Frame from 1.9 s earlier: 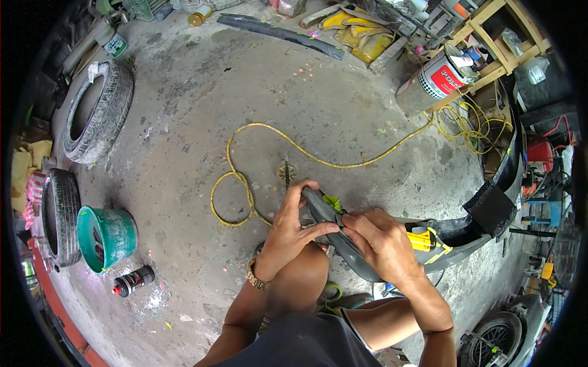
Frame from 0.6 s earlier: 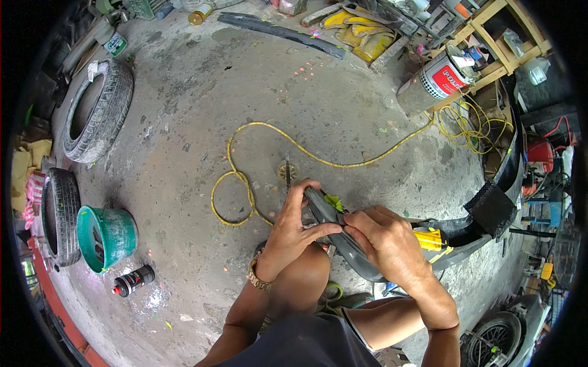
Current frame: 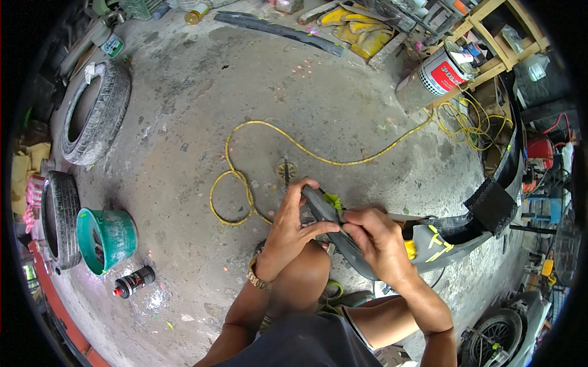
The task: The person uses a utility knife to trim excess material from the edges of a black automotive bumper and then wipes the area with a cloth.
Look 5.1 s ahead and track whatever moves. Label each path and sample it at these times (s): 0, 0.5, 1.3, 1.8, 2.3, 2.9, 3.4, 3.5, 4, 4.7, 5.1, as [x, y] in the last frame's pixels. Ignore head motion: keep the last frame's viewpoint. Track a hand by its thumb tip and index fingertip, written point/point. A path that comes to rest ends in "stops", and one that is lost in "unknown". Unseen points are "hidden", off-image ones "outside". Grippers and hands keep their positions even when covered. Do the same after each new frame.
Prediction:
yellow utility knife: [407, 248] [414, 246] [415, 241] [411, 267] [398, 279] [390, 276] [407, 264] [411, 261] [430, 246] [428, 242] [427, 227]
left hand: [338, 225]/[314, 181] [338, 225]/[315, 182] [337, 224]/[312, 181] [339, 217]/[320, 183] [268, 233]/[272, 232] [302, 241]/[300, 246] [330, 224]/[311, 171] [329, 224]/[312, 173] stops
right hand: [350, 229]/[349, 218] [349, 229]/[349, 219] [349, 233]/[350, 222] [358, 246]/[363, 235] [345, 273]/[347, 262] [335, 281]/[335, 272] [371, 219]/[370, 217] [365, 219]/[364, 217] [354, 211]/[354, 213] [348, 209]/[348, 210] [344, 208]/[341, 211]

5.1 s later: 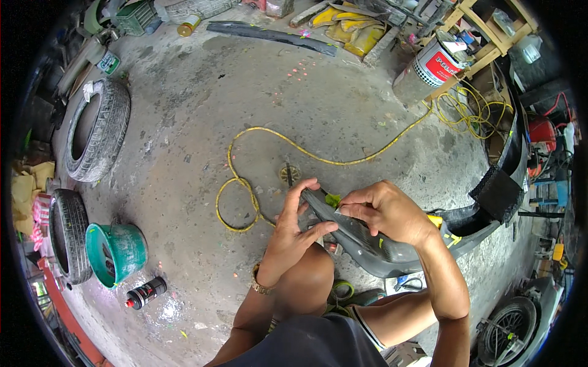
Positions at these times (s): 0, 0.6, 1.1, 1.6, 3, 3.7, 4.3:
yellow utility knife: [430, 221] [427, 239] hidden hidden [427, 231] [415, 220] [416, 221]
right hand: [345, 208]/[343, 211] [349, 211]/[346, 210] [354, 213]/[349, 210] [377, 216]/[378, 209] [349, 212]/[355, 206] [353, 225]/[355, 216] [351, 229]/[351, 219]

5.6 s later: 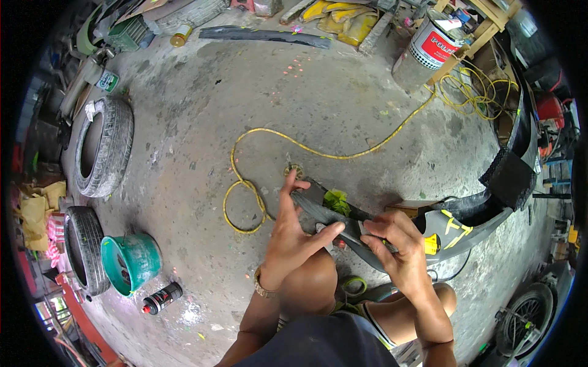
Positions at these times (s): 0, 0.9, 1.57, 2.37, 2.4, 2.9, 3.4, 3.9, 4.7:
yellow utility knife: [424, 244] [405, 265] [427, 242] [421, 244] [422, 247] [424, 235] [420, 247] [425, 267] [425, 266]
left hand: [338, 228]/[298, 172] [328, 262]/[325, 268] [336, 232]/[291, 176] [337, 231]/[302, 181] stops
right hand: [364, 240]/[369, 225] [350, 291]/[344, 274] [363, 240]/[363, 228] [362, 239]/[357, 226] [361, 238]/[357, 226] [363, 238]/[359, 226] [362, 233]/[359, 222] [360, 226]/[366, 221] [357, 224]/[363, 221]

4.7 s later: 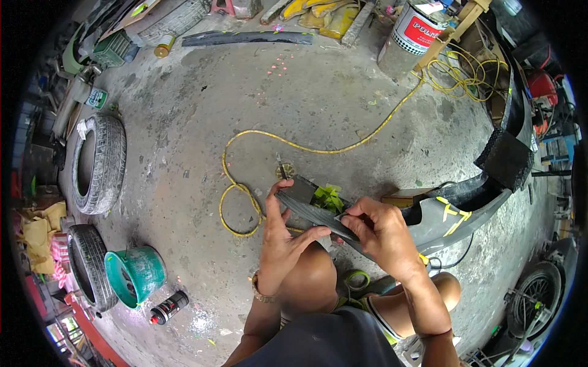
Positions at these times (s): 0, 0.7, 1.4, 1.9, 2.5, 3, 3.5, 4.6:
yellow utility knife: [421, 258] [418, 257] [423, 242] [414, 224] [413, 241] [414, 234] hidden hidden
right hand: [347, 219]/[353, 216] [346, 223]/[354, 217] [354, 224]/[355, 216] [351, 233]/[347, 222] [349, 232]/[348, 219] [349, 234]/[347, 223] [349, 227]/[348, 218] [358, 222]/[359, 214]

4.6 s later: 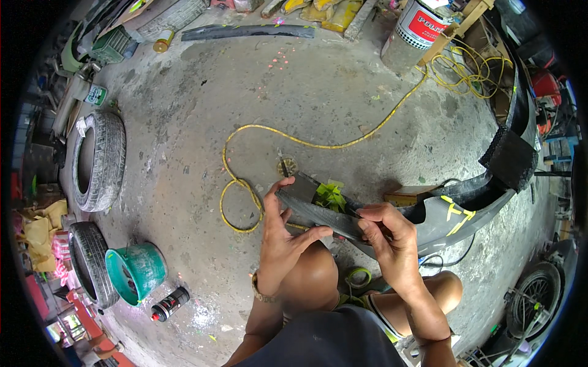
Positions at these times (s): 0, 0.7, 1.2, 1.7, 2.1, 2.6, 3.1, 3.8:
yellow utility knife: hidden hidden hidden [410, 282] [422, 235] [417, 225] [417, 256] [431, 262]
left hand: [329, 228]/[290, 182] [342, 283]/[340, 272] [237, 270]/[247, 279] [233, 243]/[244, 245] [320, 224]/[278, 171] [321, 225]/[280, 171] [323, 225]/[285, 176] [262, 265]/[266, 262]
right hand: [360, 222]/[362, 214] [351, 286]/[357, 278] [359, 277]/[361, 275] [355, 284]/[359, 278] [365, 234]/[373, 226] [354, 232]/[360, 221] [351, 230]/[357, 225] [373, 240]/[375, 232]

